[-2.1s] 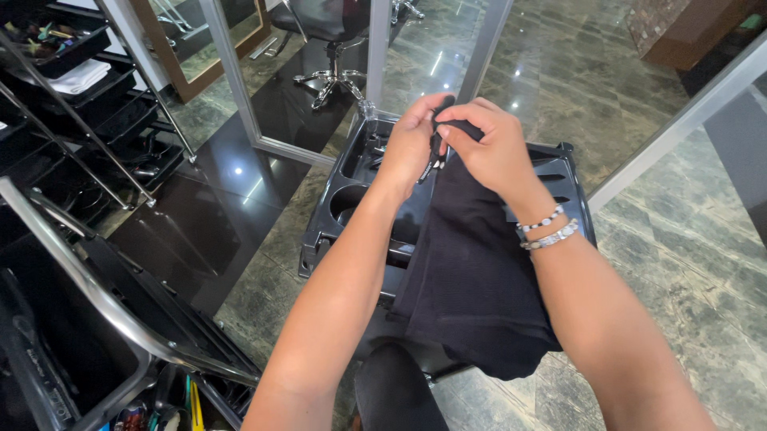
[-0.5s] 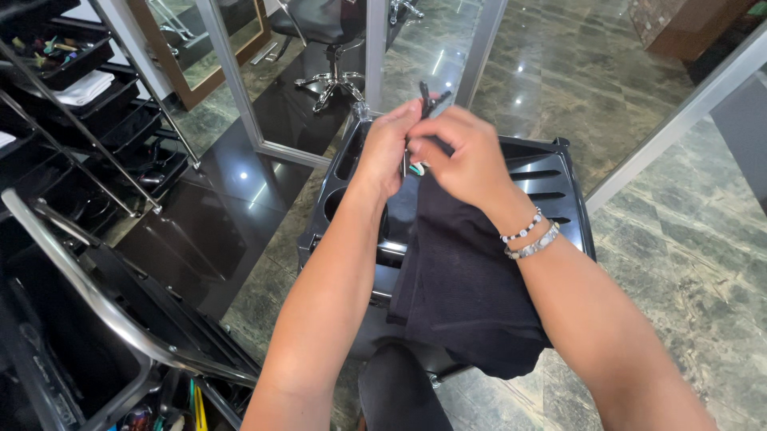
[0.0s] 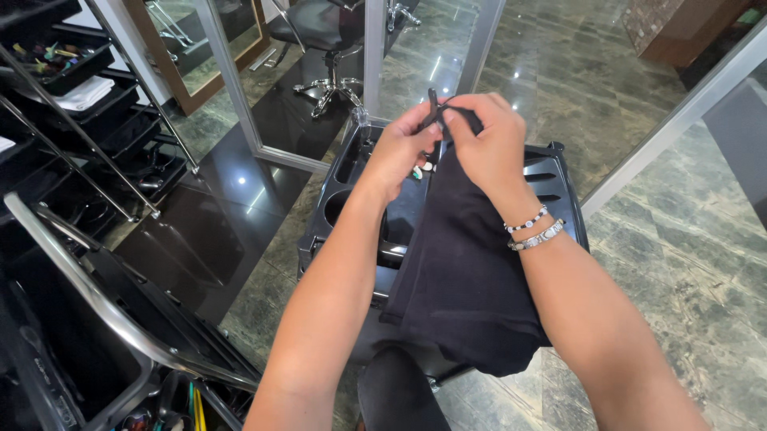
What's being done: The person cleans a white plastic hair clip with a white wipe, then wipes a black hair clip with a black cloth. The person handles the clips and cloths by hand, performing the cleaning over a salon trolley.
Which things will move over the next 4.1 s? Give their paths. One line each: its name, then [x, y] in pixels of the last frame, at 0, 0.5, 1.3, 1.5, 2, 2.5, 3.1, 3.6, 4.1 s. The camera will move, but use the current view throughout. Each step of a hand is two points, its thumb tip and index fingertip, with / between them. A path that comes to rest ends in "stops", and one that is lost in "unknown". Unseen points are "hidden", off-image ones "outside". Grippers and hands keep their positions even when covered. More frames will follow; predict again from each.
black hair clip: [429, 117] [421, 125] [431, 117] [433, 125] [425, 136] [418, 158] [420, 164] [426, 160] [423, 168]
left hand: [438, 125]/[440, 104] [436, 127]/[436, 102] [436, 120]/[439, 143] [432, 123]/[426, 102] [423, 119]/[442, 111] [436, 126]/[440, 149] [439, 137]/[447, 153] [437, 134]/[440, 160] [442, 145]/[444, 167]
right hand: [448, 112]/[448, 103] [428, 122]/[436, 106] [439, 125]/[442, 111] [441, 115]/[442, 108] [480, 92]/[473, 96] [450, 132]/[442, 122] [445, 144]/[436, 121] [445, 131]/[436, 123] [447, 141]/[438, 138]

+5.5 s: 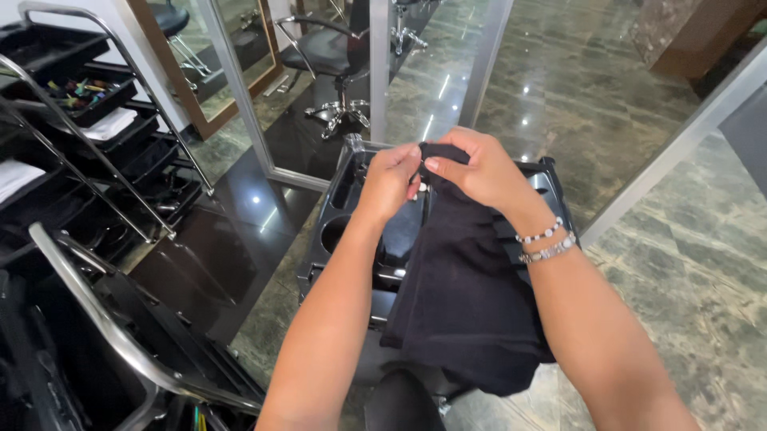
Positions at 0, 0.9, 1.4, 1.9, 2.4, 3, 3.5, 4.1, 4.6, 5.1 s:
black cloth: [464, 285] [459, 287] [458, 288] [466, 277] [459, 276] [457, 273] [476, 263] [621, 214] [504, 231] [446, 264]
black hair clip: [418, 170] [412, 157] [410, 156] [408, 163] [411, 159] [403, 174] [415, 122] hidden hidden hidden
black hair clip: hidden hidden hidden hidden hidden hidden hidden [561, 86] [561, 86] [473, 115]
left hand: [419, 149]/[429, 176] [402, 143]/[396, 156] [399, 140]/[390, 149] [409, 142]/[419, 165] [397, 137]/[421, 159] [406, 138]/[426, 141] [393, 79]/[410, 73] [290, 252]/[317, 229] [239, 307]/[247, 296] [396, 156]/[398, 151]
right hand: [429, 165]/[434, 159] [418, 175]/[415, 167] [421, 173]/[418, 171] [438, 154]/[443, 152] [439, 133]/[440, 132] [454, 123]/[458, 112] [427, 162]/[425, 145] [598, 105]/[606, 75] [507, 116]/[497, 107] [425, 158]/[430, 148]

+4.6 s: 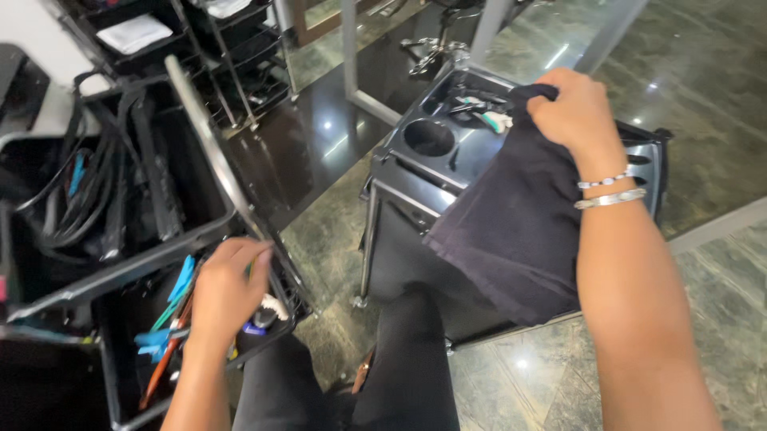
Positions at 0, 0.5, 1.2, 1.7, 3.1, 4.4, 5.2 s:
black cloth: [523, 215] [461, 241] [472, 247] [470, 254] [471, 259] [474, 244] [465, 261]
black hair clip: [469, 108] [443, 113] [414, 120] [430, 149] [426, 137] [432, 156] [418, 126]
left hand: [263, 255]/[271, 246] [424, 132]/[426, 128] [421, 132]/[414, 119] [441, 113]/[457, 122] [398, 92]/[452, 114] [449, 114]/[460, 116] [411, 99]/[423, 103]
right hand: [541, 101]/[532, 92] [454, 135]/[460, 127] [483, 109]/[482, 113] [455, 128]/[457, 118] [420, 162]/[419, 156] [455, 125]/[459, 98] [408, 164]/[398, 146]

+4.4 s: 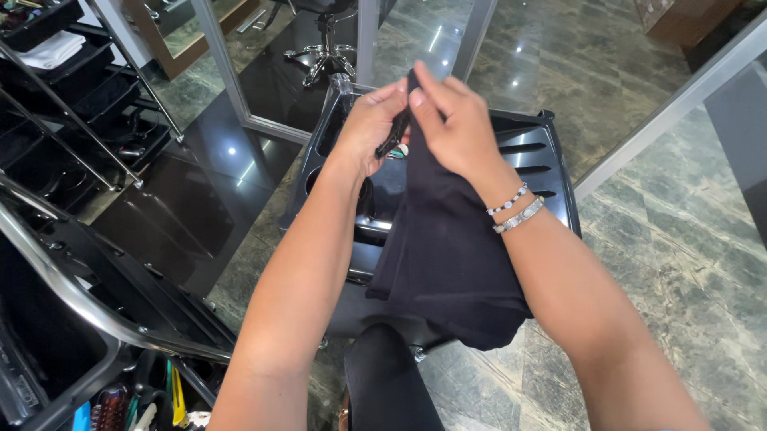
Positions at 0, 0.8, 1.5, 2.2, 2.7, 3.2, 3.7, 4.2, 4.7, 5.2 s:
black cloth: [446, 230] [437, 252] [440, 239] [439, 243] [438, 244] [437, 253] [438, 244] [439, 233] stops
black hair clip: [394, 132] [375, 98] [386, 123] [378, 111] [374, 114] [364, 105] [378, 107] [405, 111] [406, 103] [408, 99]
left hand: [410, 83]/[422, 85] [366, 67]/[380, 71] [393, 65]/[406, 102] [371, 64]/[407, 78] [370, 76]/[386, 72] [352, 56]/[388, 71] [383, 69]/[405, 63] [417, 95]/[422, 60] [414, 115]/[414, 81] [413, 113]/[416, 80]
right hand: [417, 96]/[419, 64] [366, 146]/[353, 125] [409, 98]/[406, 90] [382, 131]/[373, 119] [383, 138]/[371, 122] [369, 166]/[357, 154] [384, 124]/[378, 105] [420, 90]/[417, 77] [414, 101]/[423, 87] [425, 89]/[434, 73]

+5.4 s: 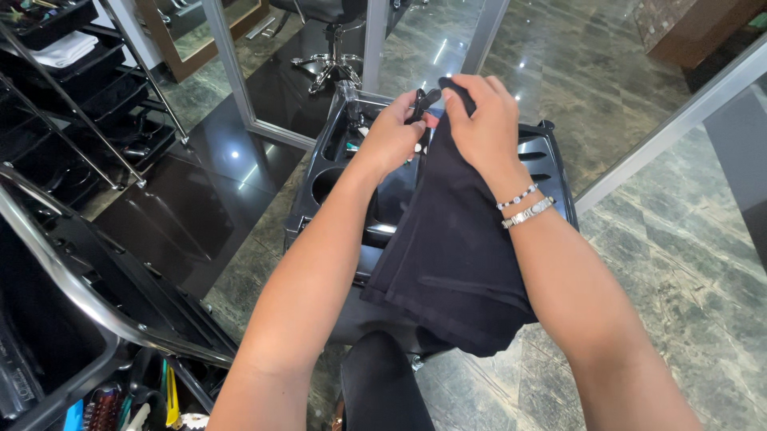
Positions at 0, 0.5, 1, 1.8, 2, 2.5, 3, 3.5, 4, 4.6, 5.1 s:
black hair clip: [421, 108] [419, 105] [421, 99] [431, 108] [431, 101] [435, 107] [435, 105] [441, 109] stops
left hand: [421, 122]/[430, 92] [429, 116]/[429, 86] [411, 127]/[422, 120] [429, 118]/[429, 114] [427, 112]/[427, 115] [425, 120]/[425, 122] [430, 118]/[428, 119] [428, 119]/[439, 119] [424, 114]/[433, 111] [435, 121]/[438, 120] [429, 121]/[431, 119]
right hand: [449, 91]/[453, 79] [430, 106]/[426, 97] [447, 82]/[444, 75] [438, 96]/[437, 82] [441, 92]/[445, 78] [442, 99]/[438, 77] [447, 91]/[440, 83] [448, 99]/[440, 90] [452, 100]/[439, 94] [450, 96]/[441, 83] [455, 100]/[439, 97]

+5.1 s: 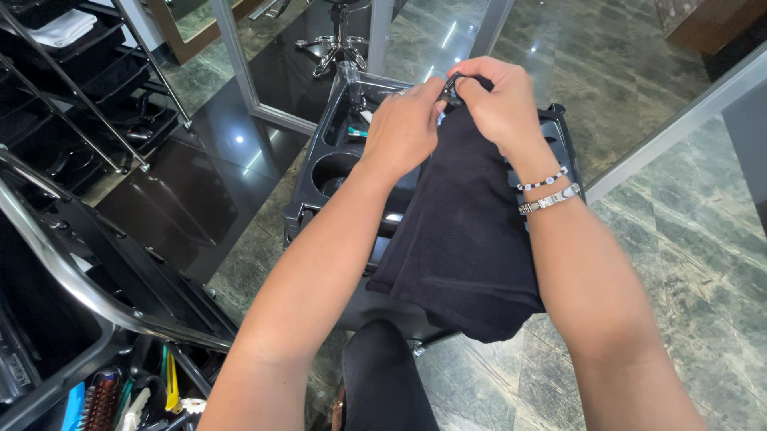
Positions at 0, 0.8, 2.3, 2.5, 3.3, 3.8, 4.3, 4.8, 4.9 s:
black hair clip: [448, 92] [426, 118] [439, 120] [440, 117] [439, 105] [440, 102] [440, 105] [431, 125] [430, 126]
left hand: [436, 104]/[438, 102] [440, 93]/[451, 118] [446, 100]/[422, 141] [446, 101]/[423, 142] [438, 88]/[417, 130] [432, 89]/[411, 124] [428, 96]/[422, 131] [429, 116]/[413, 138] [430, 118]/[410, 141]
right hand: [464, 81]/[447, 78] [460, 88]/[448, 79] [453, 102]/[441, 95] [454, 103]/[439, 95] [451, 87]/[437, 88] [453, 91]/[439, 87] [459, 93]/[439, 89] [445, 110]/[431, 105] [446, 113]/[433, 108]

